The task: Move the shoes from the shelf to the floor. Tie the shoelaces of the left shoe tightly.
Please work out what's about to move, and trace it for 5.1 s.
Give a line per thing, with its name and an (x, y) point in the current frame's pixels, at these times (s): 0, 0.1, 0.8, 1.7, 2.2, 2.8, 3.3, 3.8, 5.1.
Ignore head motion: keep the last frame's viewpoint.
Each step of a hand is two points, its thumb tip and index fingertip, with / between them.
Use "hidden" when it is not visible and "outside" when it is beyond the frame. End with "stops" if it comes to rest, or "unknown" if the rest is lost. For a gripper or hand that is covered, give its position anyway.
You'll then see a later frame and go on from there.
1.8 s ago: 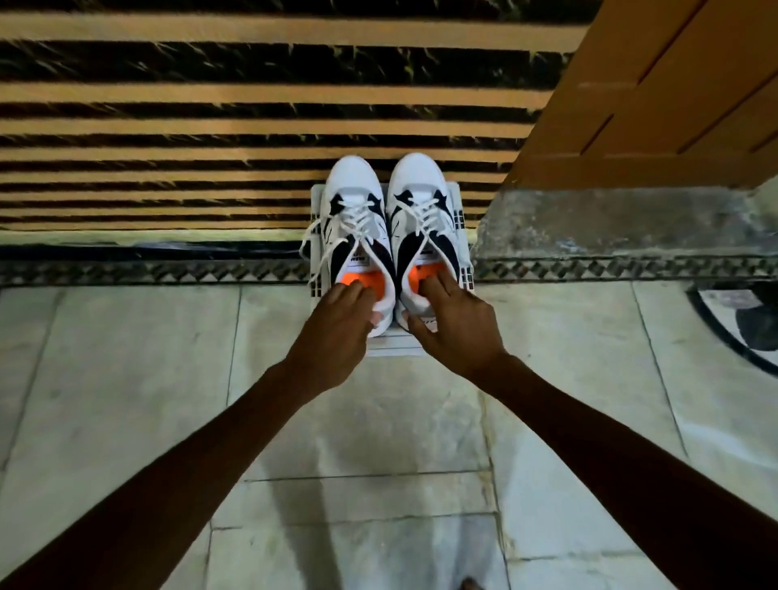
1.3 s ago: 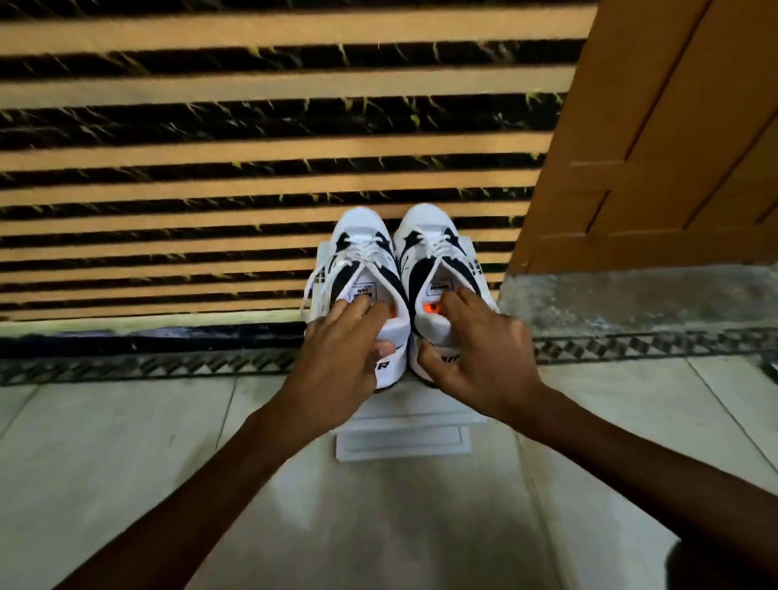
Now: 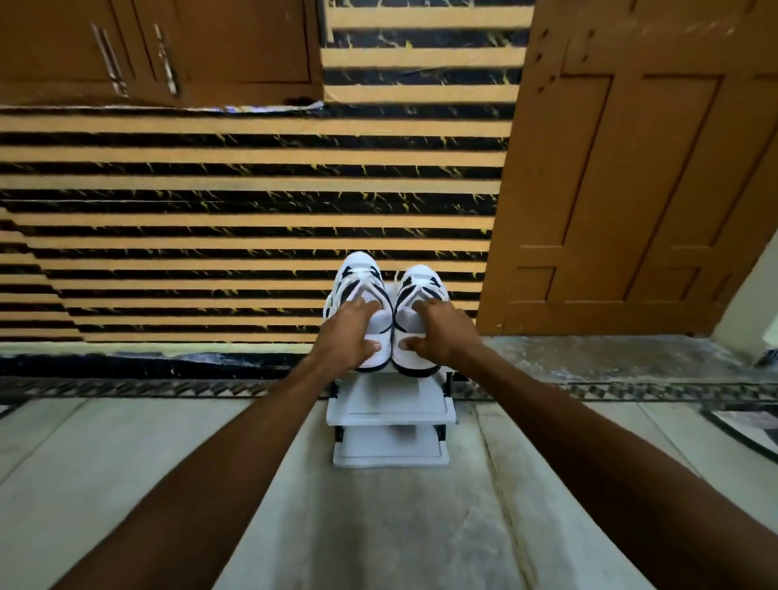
white and black sneaker: (360, 307) (358, 313) (352, 472) (364, 553) (363, 546) stops
white and black sneaker: (419, 316) (425, 321) (435, 474) (420, 553) stops
left hand: (381, 344)/(379, 308) (384, 344)/(381, 308) (369, 579)/(374, 529) outside outside/(369, 578) (354, 548)/(340, 531) (347, 532)/(340, 539) (354, 529)/(353, 517) (361, 536)/(361, 524)
right hand: (399, 342)/(412, 311) (398, 346)/(412, 314) (424, 588)/(443, 526) outside outside/(410, 560) (375, 543)/(384, 533) (372, 536)/(380, 536) (364, 524)/(371, 525) (375, 517)/(378, 526)

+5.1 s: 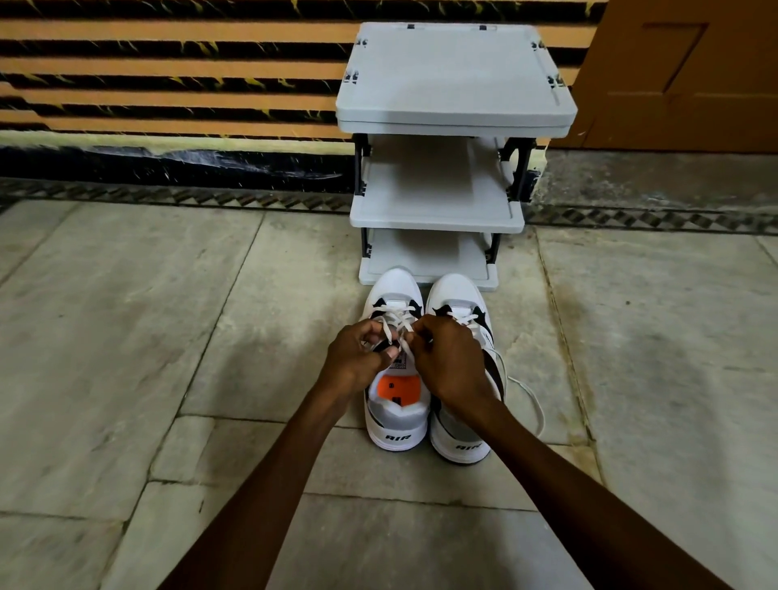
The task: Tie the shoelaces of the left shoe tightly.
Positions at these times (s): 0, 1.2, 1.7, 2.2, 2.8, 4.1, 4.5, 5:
left hand: (395, 349)/(396, 337) (382, 314)/(388, 321) (367, 269)/(370, 268) (401, 347)/(389, 344) (391, 274)/(378, 279) (398, 323)/(387, 324) (379, 273)/(381, 291) (307, 349)/(303, 334)
right hand: (414, 332)/(416, 341) (416, 312)/(414, 327) (411, 290)/(400, 306) (419, 337)/(433, 357) (376, 318)/(382, 333) (419, 304)/(423, 310) (415, 304)/(413, 308) (460, 329)/(474, 329)

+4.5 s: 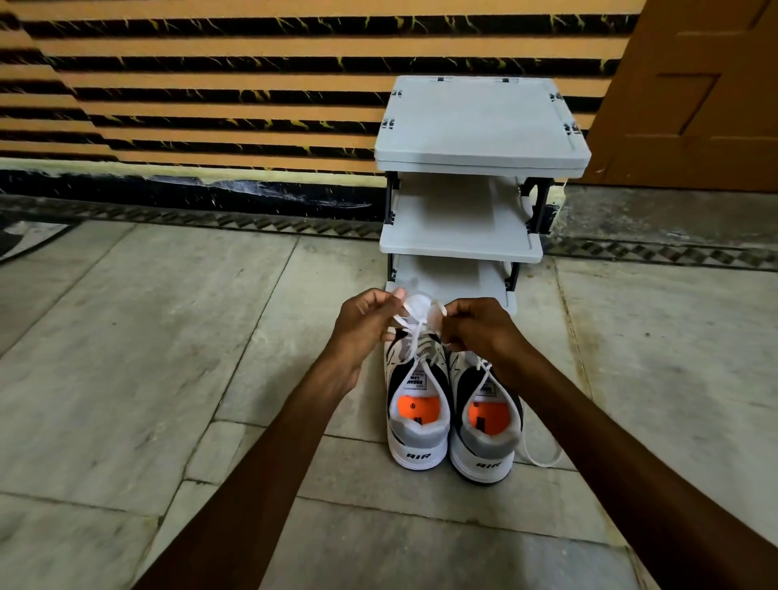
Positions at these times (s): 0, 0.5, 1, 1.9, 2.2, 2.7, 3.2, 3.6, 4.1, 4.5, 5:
left hand: (407, 294)/(408, 311) (337, 362)/(333, 348) (413, 361)/(408, 363) (391, 333)/(399, 342) (408, 324)/(413, 319) (409, 326)/(407, 308) (422, 331)/(423, 331) (418, 341)/(425, 319) (404, 347)/(409, 309) (409, 332)/(424, 335) (414, 329)/(411, 331)
right hand: (438, 324)/(437, 327) (480, 350)/(493, 350) (424, 363)/(430, 361) (453, 341)/(447, 350) (440, 313)/(428, 315) (424, 324)/(421, 327) (430, 337)/(425, 328) (427, 335)/(429, 314) (423, 339)/(431, 300) (427, 353)/(416, 334) (434, 356)/(425, 346)

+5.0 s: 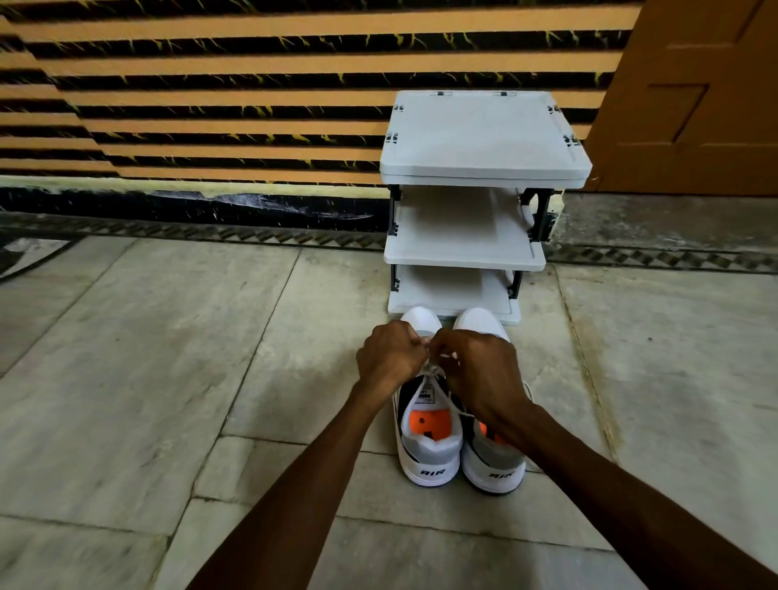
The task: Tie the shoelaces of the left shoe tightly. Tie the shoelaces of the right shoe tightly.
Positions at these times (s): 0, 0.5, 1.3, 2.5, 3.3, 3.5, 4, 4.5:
white and black sneaker: (427, 395) (426, 396) (426, 400) (418, 394) (412, 381) stops
left hand: (421, 339)/(418, 341) (393, 348)/(379, 346) (397, 356)/(379, 353) (417, 400)/(404, 364) (492, 398)/(477, 378) (493, 401)/(486, 369) (494, 353)/(496, 364) (485, 340)/(488, 336)
right hand: (442, 366)/(434, 356) (481, 385)/(476, 379) (432, 331)/(430, 363) (427, 395)/(430, 388) (504, 401)/(515, 377) (511, 390)/(524, 382) (515, 360)/(510, 359) (513, 367)/(512, 352)

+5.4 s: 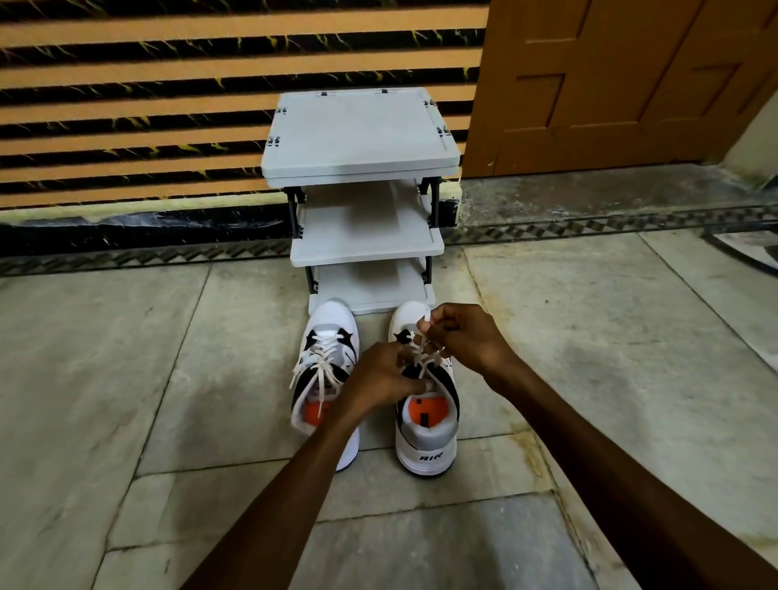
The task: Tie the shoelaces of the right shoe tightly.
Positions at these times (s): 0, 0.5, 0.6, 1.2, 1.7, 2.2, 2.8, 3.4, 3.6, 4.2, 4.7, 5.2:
left hand: (430, 389)/(424, 368) (416, 363)/(413, 342) (412, 344)/(421, 321) (435, 361)/(419, 339) (420, 342)/(409, 347) (379, 340)/(370, 337) (414, 370)/(408, 371) (393, 372)/(387, 371) (386, 371)/(377, 373) (406, 332)/(414, 329) (410, 326)/(405, 316) (426, 343)/(433, 307)
right hand: (420, 322)/(425, 332) (418, 326)/(422, 336) (416, 330)/(421, 338) (429, 324)/(432, 323) (434, 326)/(435, 326) (458, 344)/(460, 328) (431, 383)/(432, 366) (441, 376)/(438, 358) (443, 377)/(441, 361) (443, 320)/(433, 320) (431, 321)/(427, 324) (434, 334)/(428, 332)

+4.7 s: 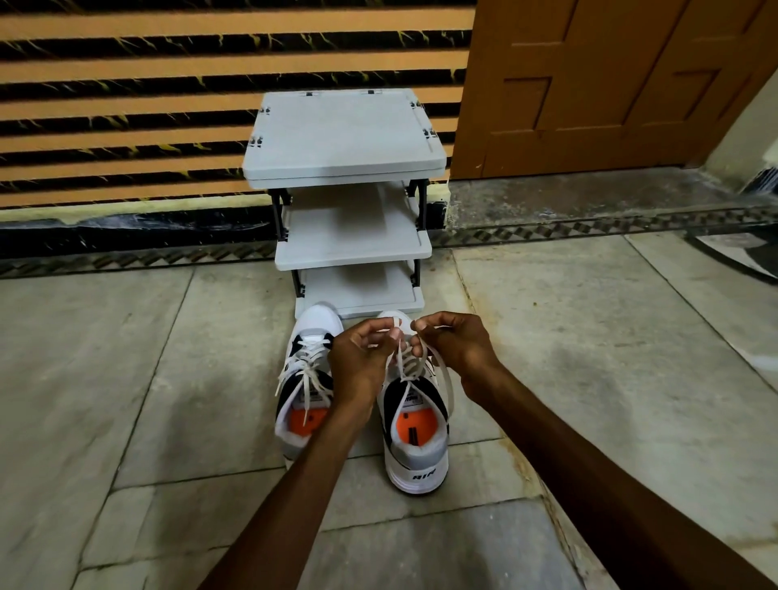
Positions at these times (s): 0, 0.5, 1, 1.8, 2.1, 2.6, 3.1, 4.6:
left hand: (397, 331)/(392, 320) (413, 348)/(420, 311) (412, 354)/(422, 321) (390, 349)/(408, 348) (404, 349)/(409, 351) (353, 356)/(352, 354) (374, 339)/(372, 340) (371, 352)/(380, 355)
right hand: (418, 326)/(414, 328) (421, 339)/(415, 337) (413, 339)/(424, 320) (414, 353)/(410, 341) (411, 368)/(410, 348) (457, 372)/(444, 374) (439, 363)/(431, 357) (430, 377)/(430, 373)

